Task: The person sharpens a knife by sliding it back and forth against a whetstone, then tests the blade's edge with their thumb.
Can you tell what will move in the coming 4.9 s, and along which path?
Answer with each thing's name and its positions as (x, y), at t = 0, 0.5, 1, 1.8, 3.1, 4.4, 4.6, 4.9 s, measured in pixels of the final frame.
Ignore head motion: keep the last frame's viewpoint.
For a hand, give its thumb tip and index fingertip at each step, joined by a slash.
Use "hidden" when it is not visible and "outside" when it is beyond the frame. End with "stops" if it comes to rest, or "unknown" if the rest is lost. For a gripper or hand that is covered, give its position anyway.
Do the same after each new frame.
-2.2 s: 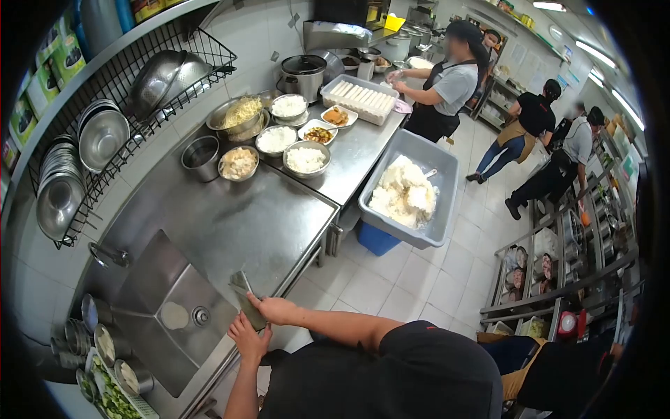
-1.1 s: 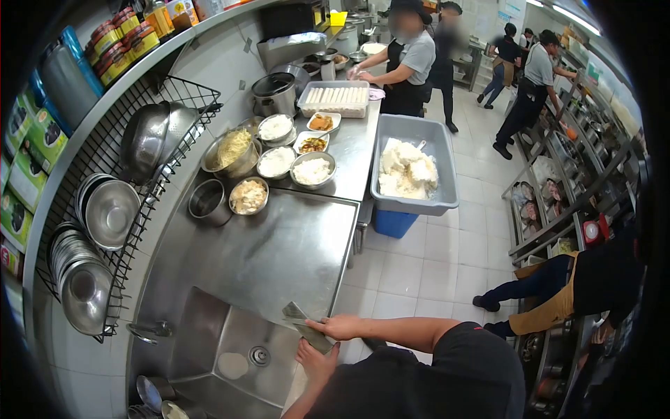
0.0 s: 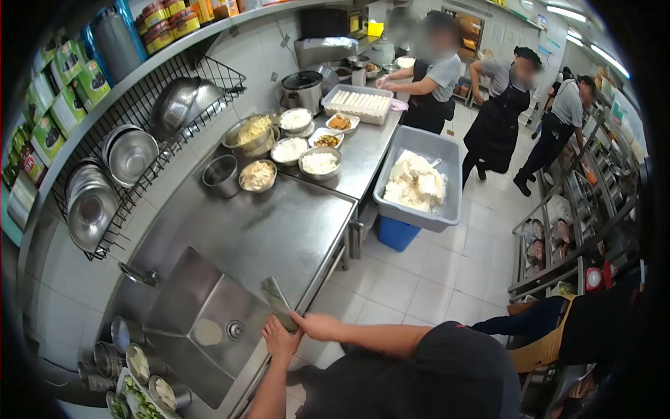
black-handled kitchen knife: (286, 306) (285, 301) (286, 305) (289, 312) (285, 303) (279, 296) stops
right hand: (302, 325)/(289, 307) (301, 322)/(289, 305) (304, 326)/(291, 309) (310, 325)/(296, 310) (304, 321)/(292, 306) (299, 312)/(286, 296) (293, 307)/(281, 290) (299, 314)/(284, 292)

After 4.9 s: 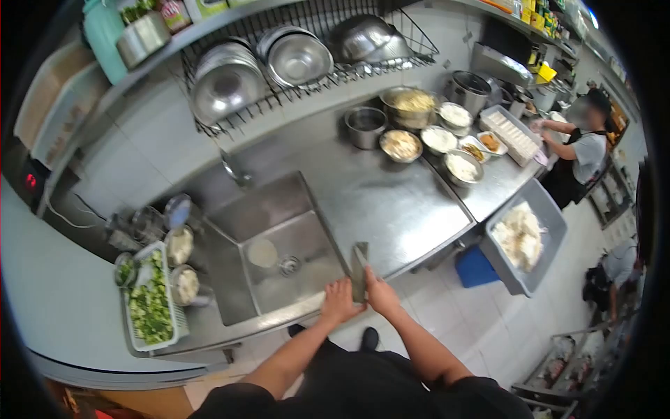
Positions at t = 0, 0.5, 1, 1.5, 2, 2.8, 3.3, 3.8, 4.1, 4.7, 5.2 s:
right hand: (368, 291)/(369, 264) (361, 305)/(371, 269) (366, 294)/(370, 271) (368, 292)/(365, 271) (362, 295)/(363, 277) (365, 292)/(365, 272) stops

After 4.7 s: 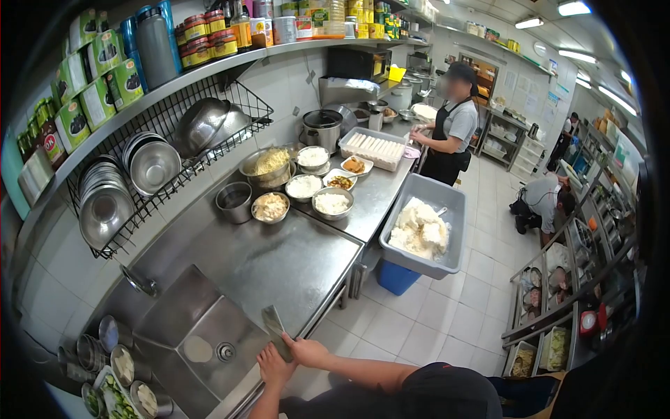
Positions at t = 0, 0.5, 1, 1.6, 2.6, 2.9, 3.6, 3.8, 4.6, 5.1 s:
black-handled kitchen knife: (281, 330) (281, 329) (285, 335) (289, 346) (290, 347) (291, 348) (279, 328) stops
right hand: (293, 352)/(284, 330) (293, 350)/(284, 330) (296, 355)/(287, 336) (305, 363)/(294, 346) (305, 359)/(294, 341) (310, 362)/(297, 346) (293, 349)/(281, 326) stops

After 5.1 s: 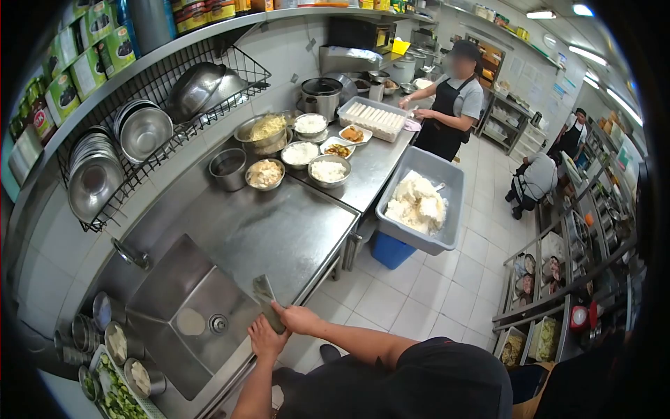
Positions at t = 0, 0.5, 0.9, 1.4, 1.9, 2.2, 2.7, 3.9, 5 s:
black-handled kitchen knife: (272, 299) (278, 314) (276, 316) (275, 307) (280, 320) (281, 322) (274, 308) (282, 322) (276, 312)
right hand: (284, 319)/(273, 299) (292, 332)/(283, 312) (294, 333)/(285, 313) (289, 326)/(279, 308) (296, 336)/(284, 318) (295, 335)/(284, 318) (290, 327)/(280, 308) (300, 340)/(289, 322) (292, 328)/(282, 309)

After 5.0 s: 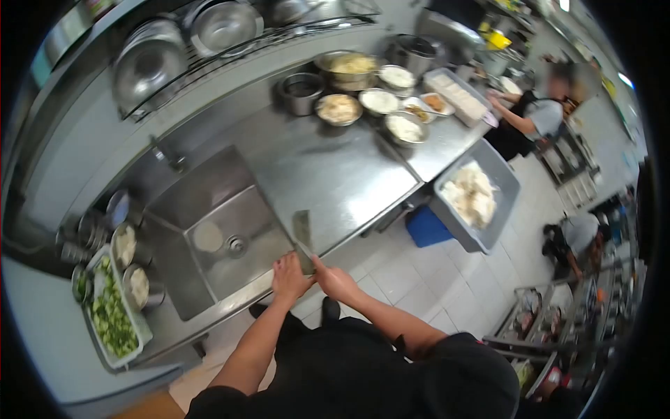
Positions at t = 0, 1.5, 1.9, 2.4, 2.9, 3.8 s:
black-handled kitchen knife: (309, 253) (310, 263) (311, 264) (307, 255) (315, 269) (315, 267)
right hand: (319, 276)/(316, 253) (319, 283)/(316, 261) (322, 284)/(318, 261) (315, 276)/(311, 257) (354, 311)/(361, 310) (351, 314)/(357, 312)

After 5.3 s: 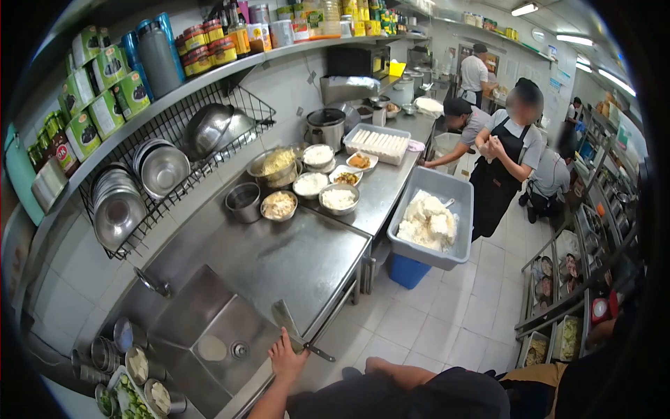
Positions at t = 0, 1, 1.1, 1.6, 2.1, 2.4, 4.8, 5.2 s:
right hand: (364, 372)/(367, 368) (364, 373)/(367, 369) (364, 373)/(367, 368) (411, 257)/(407, 261) (324, 298)/(318, 293) (308, 354)/(295, 335) unknown

